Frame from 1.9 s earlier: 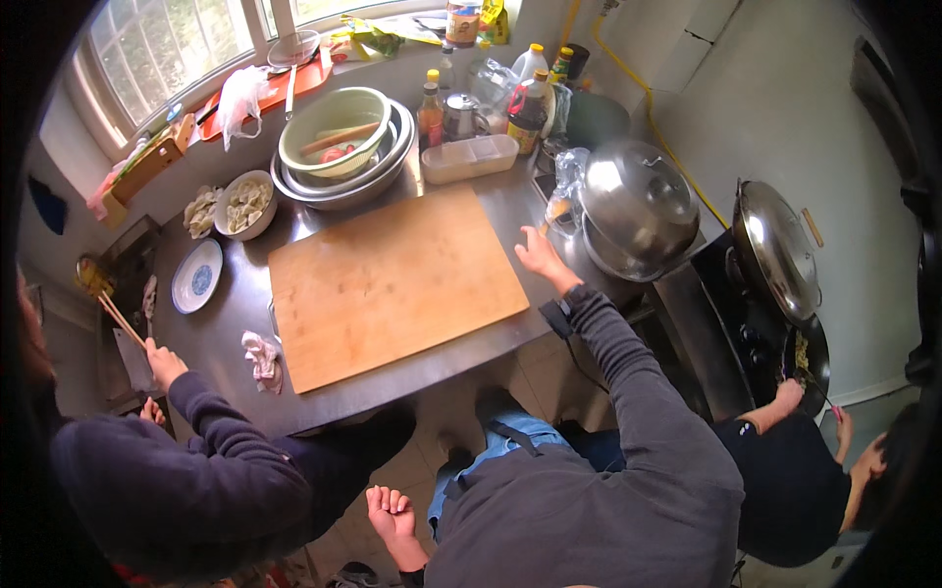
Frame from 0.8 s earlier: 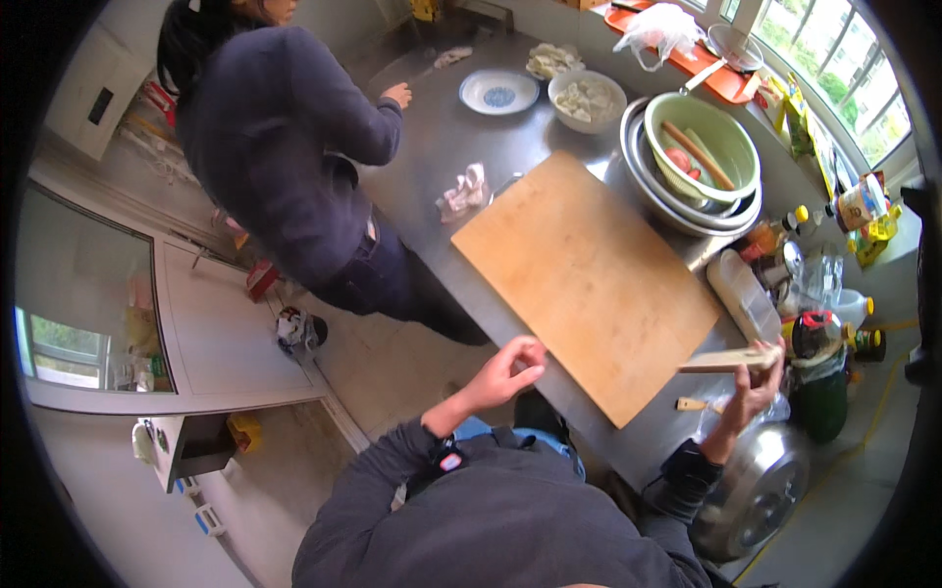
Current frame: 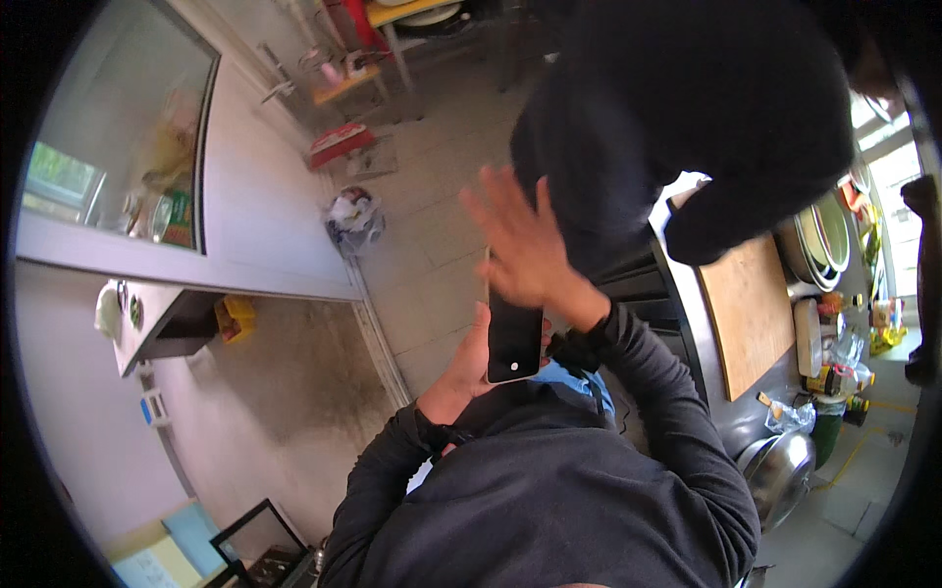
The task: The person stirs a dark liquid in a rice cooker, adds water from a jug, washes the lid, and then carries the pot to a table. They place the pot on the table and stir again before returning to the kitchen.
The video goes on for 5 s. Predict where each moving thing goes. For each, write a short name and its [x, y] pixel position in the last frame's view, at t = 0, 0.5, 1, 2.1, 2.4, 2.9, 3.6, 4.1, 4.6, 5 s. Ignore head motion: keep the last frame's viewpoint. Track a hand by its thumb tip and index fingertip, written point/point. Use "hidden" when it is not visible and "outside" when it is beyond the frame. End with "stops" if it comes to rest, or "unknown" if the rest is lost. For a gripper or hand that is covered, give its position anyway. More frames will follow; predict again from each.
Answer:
smartphone in beige case: [514, 320] [326, 213] [361, 62] [461, 49] [446, 51] [430, 40] hidden hidden hidden hidden
left hand: [474, 303]/[534, 310] [289, 222]/[342, 186] [327, 65]/[380, 45] [430, 58]/[439, 68] [430, 55]/[428, 63] [420, 42]/[421, 48] [392, 4]/[396, 2] [374, 3]/outside [374, 6]/[367, 2] [376, 22]/[374, 23]
right hand: [470, 268]/[474, 196] [430, 251]/[417, 232] [392, 81]/[383, 85] [455, 39]/[466, 44] [431, 52]/[441, 54] [425, 30]/[434, 49] outside outside outside outside

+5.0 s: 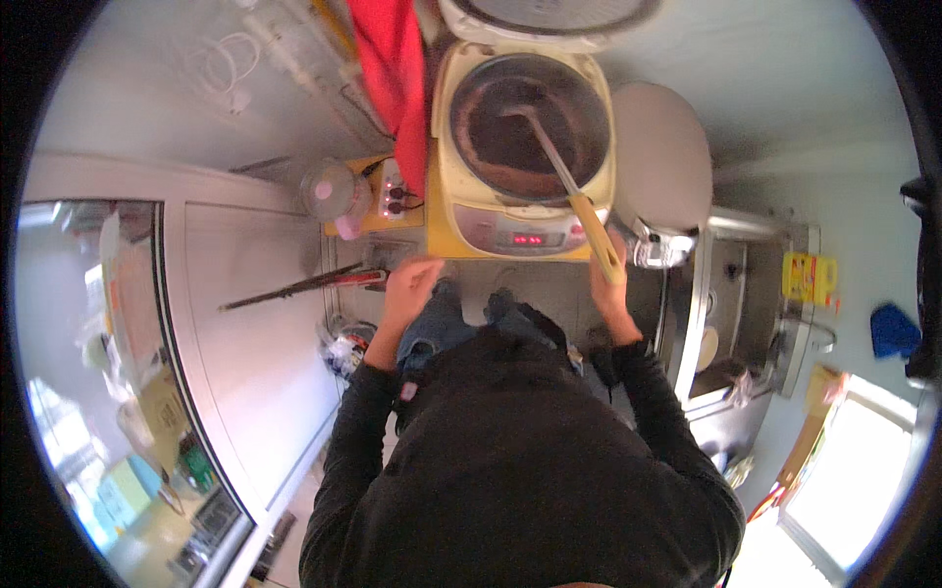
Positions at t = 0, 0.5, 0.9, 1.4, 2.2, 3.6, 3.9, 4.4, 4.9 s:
metal ladle with yellow handle: [568, 182] [568, 182] [568, 182] [568, 182] [568, 182] [615, 144] [591, 168] [600, 177] [597, 164]
left hand: [438, 274]/[435, 259] [357, 343]/[370, 360] [331, 395]/[333, 390] [331, 396]/[334, 392] [371, 267]/[365, 291] [399, 232]/[397, 258] [414, 224]/[413, 250] [428, 192]/[427, 221] [418, 202]/[421, 228]
right hand: [592, 259]/[612, 234] [453, 337]/[447, 328] [399, 230]/[402, 221] [387, 210]/[390, 199] [581, 312]/[588, 301] [640, 127]/[638, 129] [632, 166]/[623, 168] [640, 212]/[637, 200] [612, 217]/[607, 195]

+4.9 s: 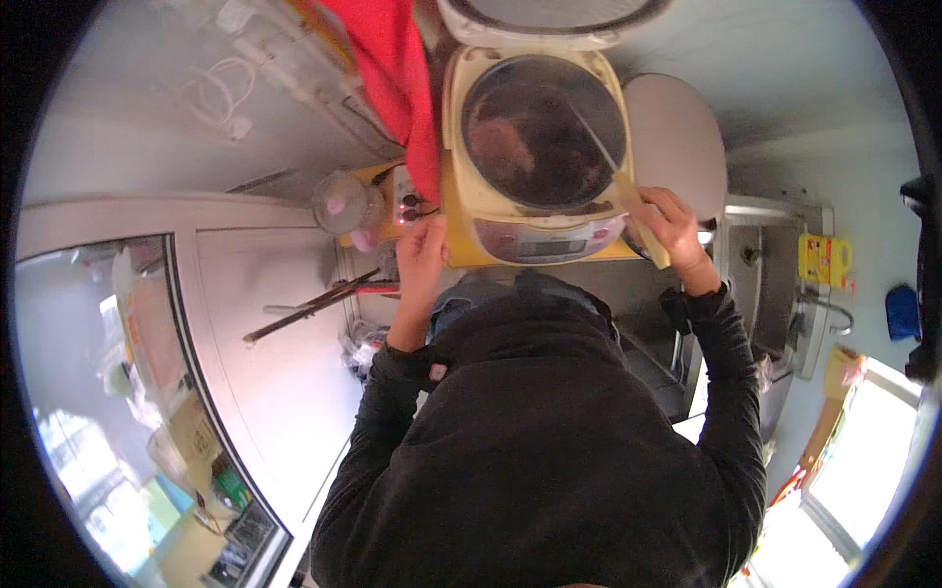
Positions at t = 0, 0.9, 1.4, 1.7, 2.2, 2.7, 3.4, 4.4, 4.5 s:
metal ladle with yellow handle: [614, 166] [629, 184] [623, 206] [626, 207] [628, 208] [634, 213] [626, 213] [615, 213] [612, 206]
left hand: [436, 217]/[441, 243] [457, 234]/[462, 252] [460, 233]/[435, 253] [467, 229]/[439, 250] [469, 227]/[442, 247] [473, 225]/[445, 244] [494, 220]/[488, 213] [486, 216]/[480, 211] [486, 218]/[479, 212]
right hand: [632, 220]/[628, 200] [681, 180]/[669, 177] [689, 232]/[673, 221] [694, 246]/[678, 232] [694, 256]/[680, 240] [699, 260]/[687, 244] [668, 259]/[671, 241] [629, 274]/[644, 255] [623, 266]/[634, 246]

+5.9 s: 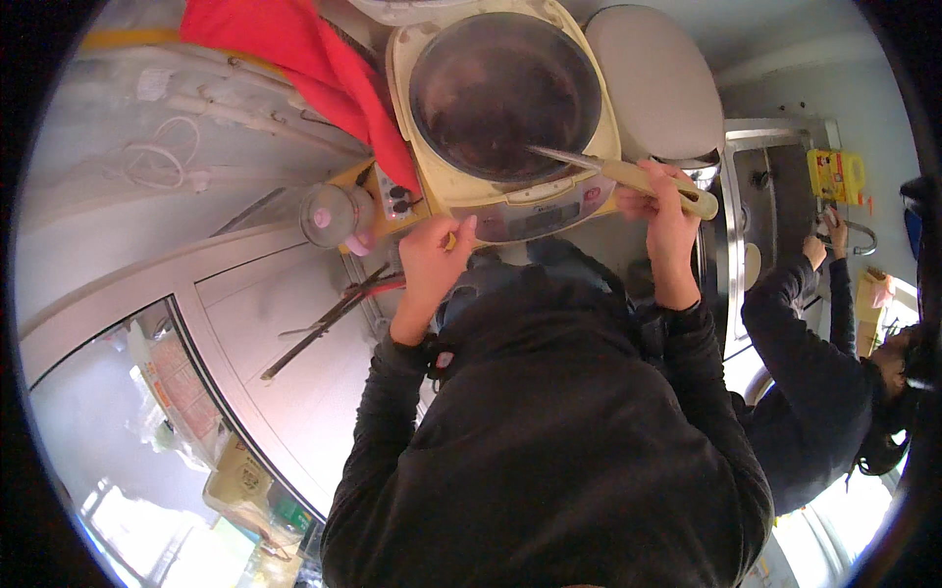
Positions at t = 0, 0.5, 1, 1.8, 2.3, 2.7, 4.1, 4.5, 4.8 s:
metal ladle with yellow handle: [601, 165] [594, 167] [601, 166] [619, 159] [614, 162] [614, 161] [599, 156] [605, 177] [613, 141]
left hand: [473, 223]/[457, 234] [462, 217]/[446, 236] [468, 216]/[452, 229] [473, 211]/[459, 224] [468, 213]/[454, 226] [465, 214]/[452, 226] [434, 214]/[419, 231] [347, 233]/[349, 239] [353, 244]/[347, 244]
right hand: [657, 168]/[642, 165] [663, 181]/[647, 175] [675, 200]/[660, 186] [699, 219]/[684, 199] [690, 230]/[678, 205] [693, 234]/[681, 207] [632, 212]/[638, 196] [619, 216]/[625, 201] [667, 164]/[665, 152]

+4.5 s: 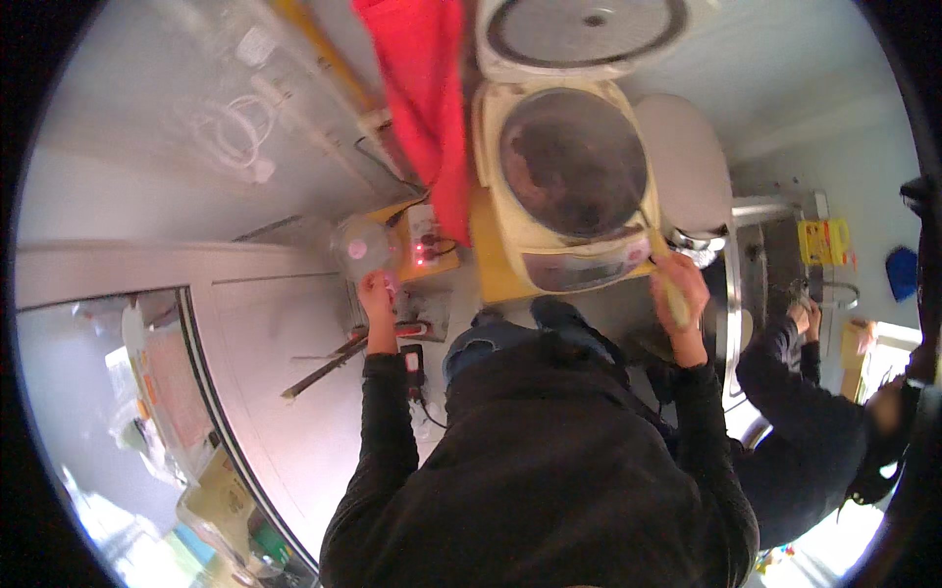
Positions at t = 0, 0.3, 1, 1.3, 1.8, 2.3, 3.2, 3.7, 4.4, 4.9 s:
metal ladle with yellow handle: [652, 240] [655, 211] [641, 214] stops
glass kettle with pink handle: [365, 250] [365, 250] [366, 250] [358, 248] [375, 276] [455, 272] [496, 175] [513, 152] [518, 140] [526, 137]
glass lid with pink knob: [358, 248] [358, 248] [358, 248] [351, 244] [352, 280] [629, 183] [763, 243] stops
left hand: [383, 268]/[382, 275] [375, 283]/[368, 282] [388, 272]/[398, 275] [387, 281]/[386, 281] [372, 348]/[361, 336] [408, 357]/[390, 339] [445, 228]/[409, 209] [459, 175]/[448, 164] [483, 177]/[486, 155] [502, 176]/[501, 150]
right hand: [657, 273]/[662, 261] [694, 233]/[691, 223] [652, 294]/[648, 287] [602, 313]/[601, 298] [390, 290]/[377, 268] [646, 181]/[637, 173] [753, 251]/[746, 237] [746, 251]/[739, 236] stops

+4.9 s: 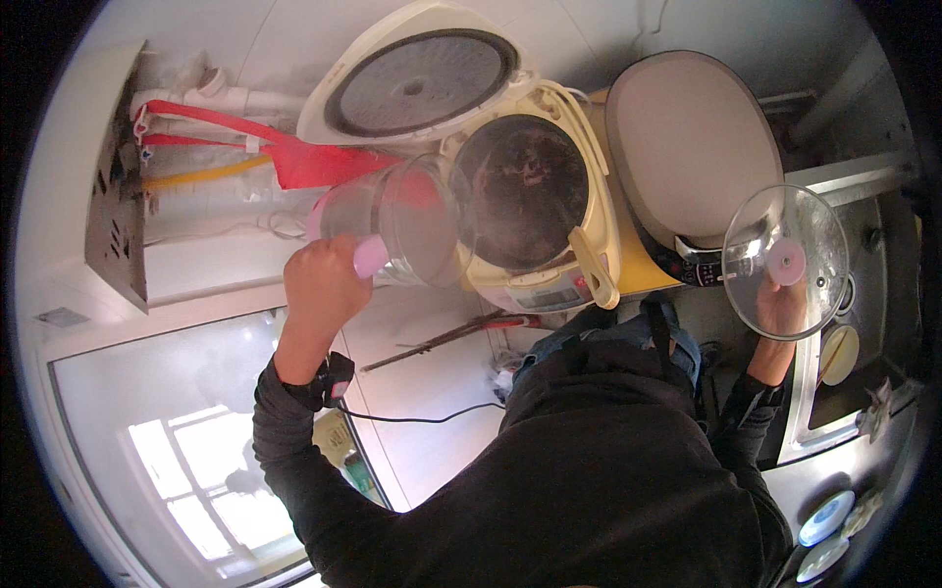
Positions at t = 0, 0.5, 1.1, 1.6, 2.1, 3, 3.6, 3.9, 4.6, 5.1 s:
glass kettle with pink handle: [395, 220] [399, 233] [399, 349] [548, 499] [855, 442] [903, 292] [887, 294] [880, 394] [839, 479] [898, 312]
glass lid with pink knob: [784, 262] [788, 279] [721, 463] [651, 542] [691, 527] [741, 510] [732, 523] [725, 526] [724, 563] [784, 513]
left hand: [356, 268]/[349, 255] [358, 262]/[347, 255] [355, 361]/[342, 357] [450, 458]/[443, 471] [844, 417]/[865, 393] [895, 320]/[895, 312] [878, 329]/[880, 319] [894, 381]/[906, 364] [829, 453]/[840, 446] [869, 324]/[870, 311]
right hand: [791, 268]/[785, 245] [795, 286]/[791, 265] [733, 457]/[740, 440] [663, 538]/[672, 526] [689, 528]/[689, 526] [736, 522]/[737, 514] [724, 535]/[727, 531] [716, 536]/[721, 531] [716, 568]/[719, 563] [778, 515]/[777, 518]

